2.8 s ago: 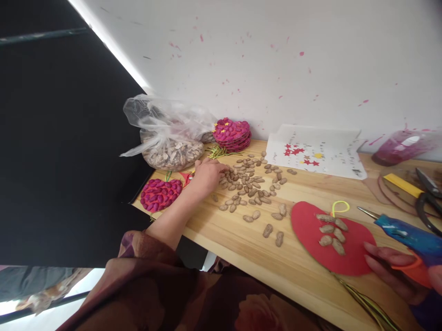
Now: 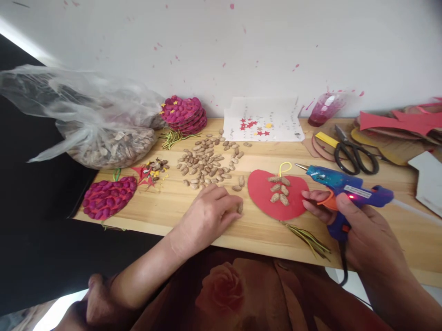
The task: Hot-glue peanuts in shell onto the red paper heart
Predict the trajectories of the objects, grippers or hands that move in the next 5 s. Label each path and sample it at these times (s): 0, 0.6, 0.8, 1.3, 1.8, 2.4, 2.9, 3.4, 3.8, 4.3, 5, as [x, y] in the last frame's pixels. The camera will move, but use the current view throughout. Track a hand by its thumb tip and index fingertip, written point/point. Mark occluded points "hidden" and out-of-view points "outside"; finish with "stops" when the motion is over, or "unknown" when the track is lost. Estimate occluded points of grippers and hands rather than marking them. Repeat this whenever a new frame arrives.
peanut in shell: [242, 181] [241, 180] [241, 180] [240, 180] [232, 202] [230, 205] [230, 204] [233, 208] hidden hidden [223, 207]
left hand: [238, 211]/[243, 206] [242, 181]/[242, 178] [240, 181]/[241, 178] [239, 182]/[241, 180] [229, 203]/[231, 197] [227, 207]/[230, 202] [228, 209]/[232, 195] [229, 210]/[238, 200] [227, 207]/[236, 209] [222, 205]/[228, 208] [212, 209]/[225, 199]

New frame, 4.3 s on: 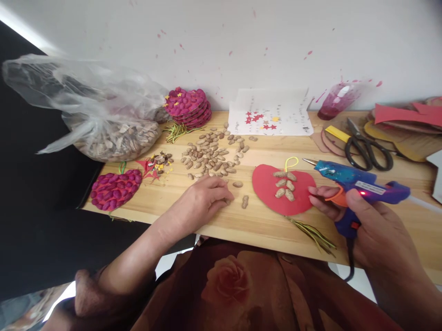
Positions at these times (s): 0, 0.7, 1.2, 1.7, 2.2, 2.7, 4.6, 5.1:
left hand: [226, 199]/[233, 202] [217, 203]/[230, 193] [214, 205]/[231, 198] [226, 206]/[235, 202] [219, 193]/[223, 189] [220, 164]/[223, 164] [210, 147]/[214, 148] [228, 146]/[233, 148]

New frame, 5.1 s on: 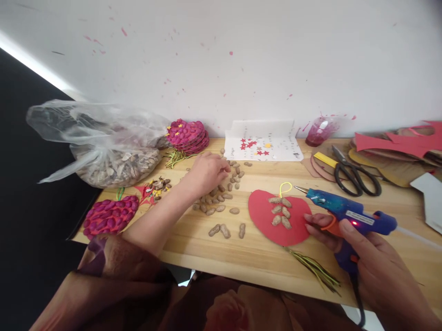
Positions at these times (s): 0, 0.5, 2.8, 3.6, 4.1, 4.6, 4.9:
left hand: [224, 172]/[228, 173] [236, 171]/[241, 172] [192, 201]/[193, 204] [192, 176]/[198, 175] [192, 174]/[200, 173] [197, 176]/[201, 175] [202, 179]/[200, 181]

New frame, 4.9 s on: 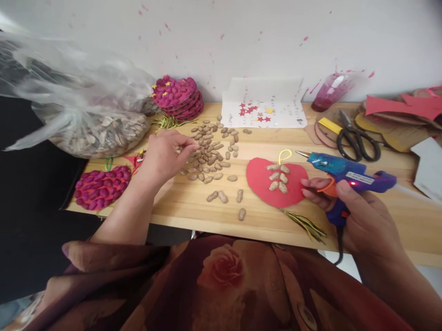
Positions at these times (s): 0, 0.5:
left hand: [198, 145]/[195, 149] [246, 220]/[247, 216]

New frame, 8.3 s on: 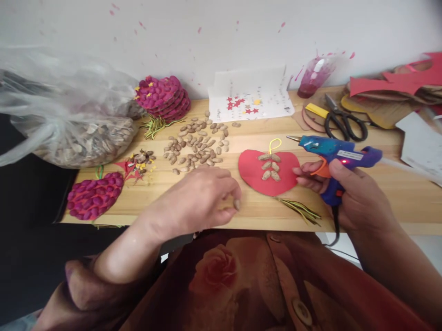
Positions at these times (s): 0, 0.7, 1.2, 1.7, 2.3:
peanut in shell: [237, 204] [243, 203] [247, 208] hidden hidden
peanut in shell: [209, 172] [236, 202] hidden hidden hidden
left hand: [229, 204]/[236, 203] [238, 206]/[241, 201] [247, 209]/[249, 210] [254, 206]/[257, 206] [279, 184]/[278, 189]

